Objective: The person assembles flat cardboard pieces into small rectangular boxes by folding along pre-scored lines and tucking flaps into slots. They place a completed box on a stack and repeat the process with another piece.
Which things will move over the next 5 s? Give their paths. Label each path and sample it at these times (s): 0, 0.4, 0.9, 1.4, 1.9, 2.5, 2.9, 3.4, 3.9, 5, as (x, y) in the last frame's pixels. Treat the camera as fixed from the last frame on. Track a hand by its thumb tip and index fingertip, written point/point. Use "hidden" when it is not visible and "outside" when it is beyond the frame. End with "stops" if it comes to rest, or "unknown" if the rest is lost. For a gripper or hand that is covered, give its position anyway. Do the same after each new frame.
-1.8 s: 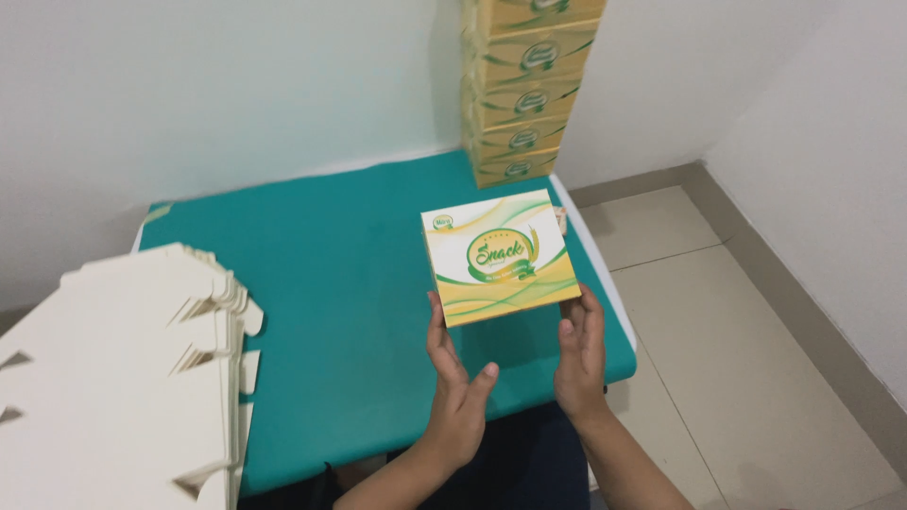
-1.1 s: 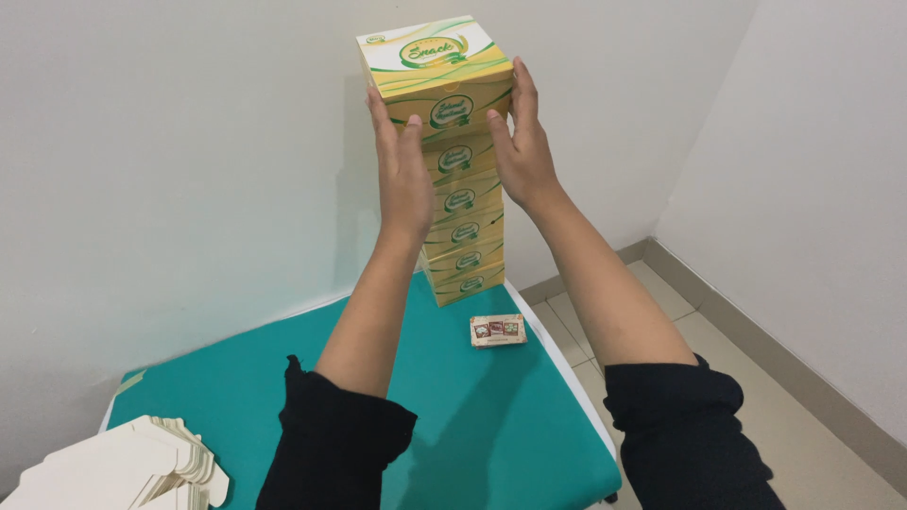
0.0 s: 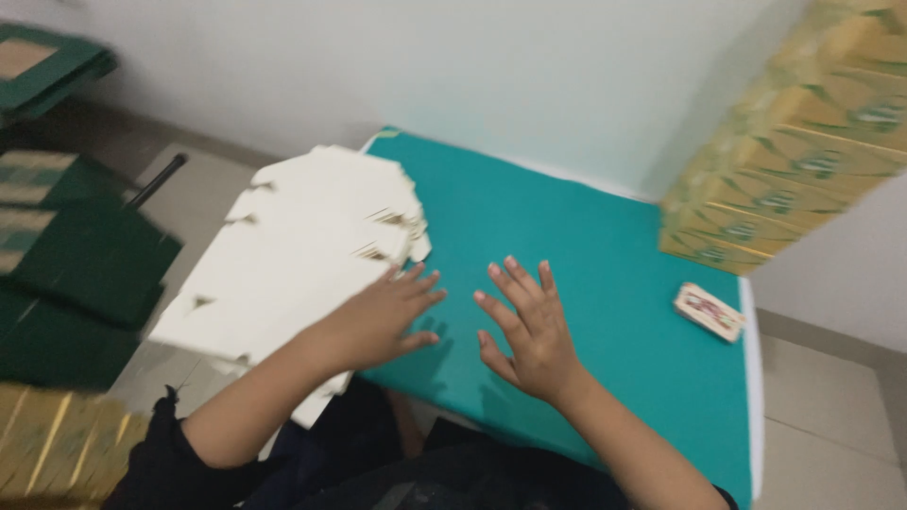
flat die-cut cardboard box blank: (291, 255) (291, 255) (283, 257) (298, 250) (264, 222) (545, 309) (567, 297) (565, 300) (559, 301) (550, 349)
left hand: (436, 341)/(444, 296) (255, 347)/(272, 286) (247, 337)/(253, 301) (247, 317)/(261, 287) (227, 249)/(240, 228) (463, 401)/(501, 391) (514, 352)/(528, 330) (521, 431)/(529, 363) (518, 445)/(527, 368) (508, 447)/(524, 434)
right hand: (479, 332)/(471, 296) (315, 364)/(313, 305) (311, 353)/(325, 315) (343, 333)/(330, 314) (322, 261)/(291, 246) (573, 441)/(552, 411) (582, 382)/(586, 369) (516, 401)/(527, 369) (531, 417)/(561, 384) (561, 466)/(548, 435)

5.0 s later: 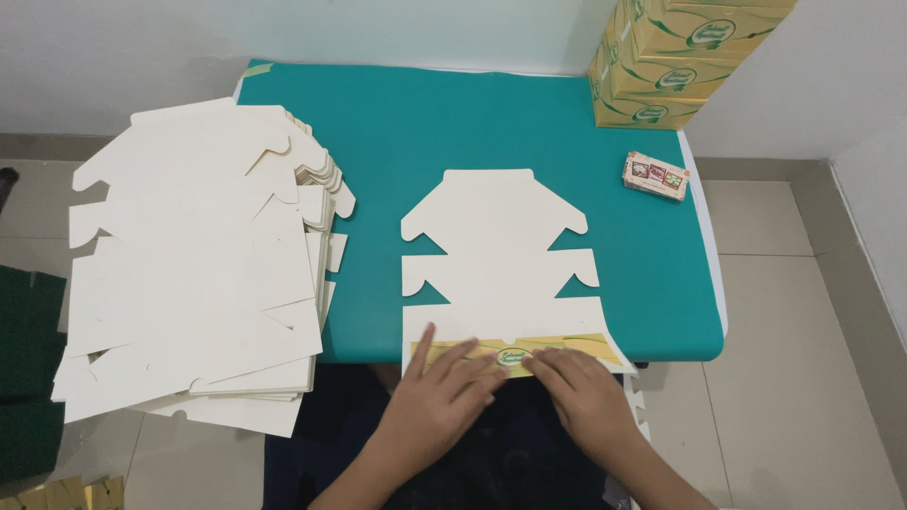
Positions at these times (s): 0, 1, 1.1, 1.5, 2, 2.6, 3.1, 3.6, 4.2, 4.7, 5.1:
flat die-cut cardboard box blank: (500, 283) (501, 246) (501, 246) (503, 247) (502, 246) (504, 246) (509, 249) (517, 269) (515, 199) stops
left hand: (492, 391)/(502, 373) (533, 359)/(492, 291) (528, 370)/(491, 292) (517, 368)/(491, 292) (488, 345)/(468, 295) (471, 319)/(470, 296) (448, 295)/(404, 257) (423, 316)/(416, 287) (442, 211)/(403, 178) (522, 321)/(494, 272) (488, 293)/(490, 269)
right hand: (547, 381)/(527, 358) (520, 280)/(512, 258) (540, 302)/(533, 283) (493, 313)/(492, 294) (581, 308)/(576, 294) (522, 309)/(514, 296) (560, 309)/(601, 271) (601, 331)/(628, 302) (517, 282)/(519, 253) (507, 287)/(500, 271) (564, 275)/(566, 266)

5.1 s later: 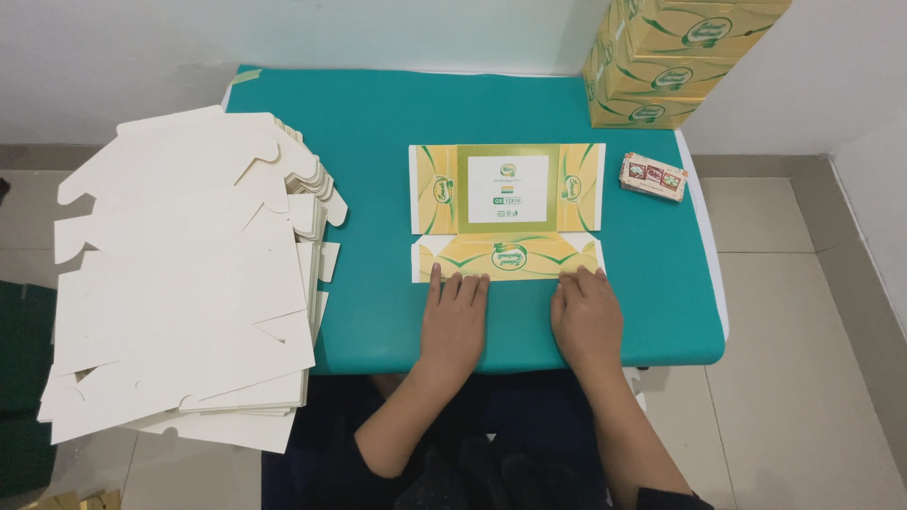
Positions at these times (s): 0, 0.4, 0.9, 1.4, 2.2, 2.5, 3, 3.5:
flat die-cut cardboard box blank: (507, 211) (507, 211) (506, 211) (506, 212) (508, 213) (508, 213) (509, 203) (531, 186)
left hand: (483, 305)/(484, 280) (478, 308)/(487, 279) (478, 310)/(484, 280) (477, 313)/(483, 280) (482, 312)/(487, 278) (482, 313)/(486, 280) (458, 317)/(447, 283) (448, 315)/(445, 283)
right hand: (561, 285)/(562, 275) (500, 292)/(495, 278) (542, 288)/(541, 274) (555, 287)/(556, 273) (507, 295)/(518, 267) (505, 297)/(503, 275) (592, 220)/(616, 189) (609, 197)/(604, 189)

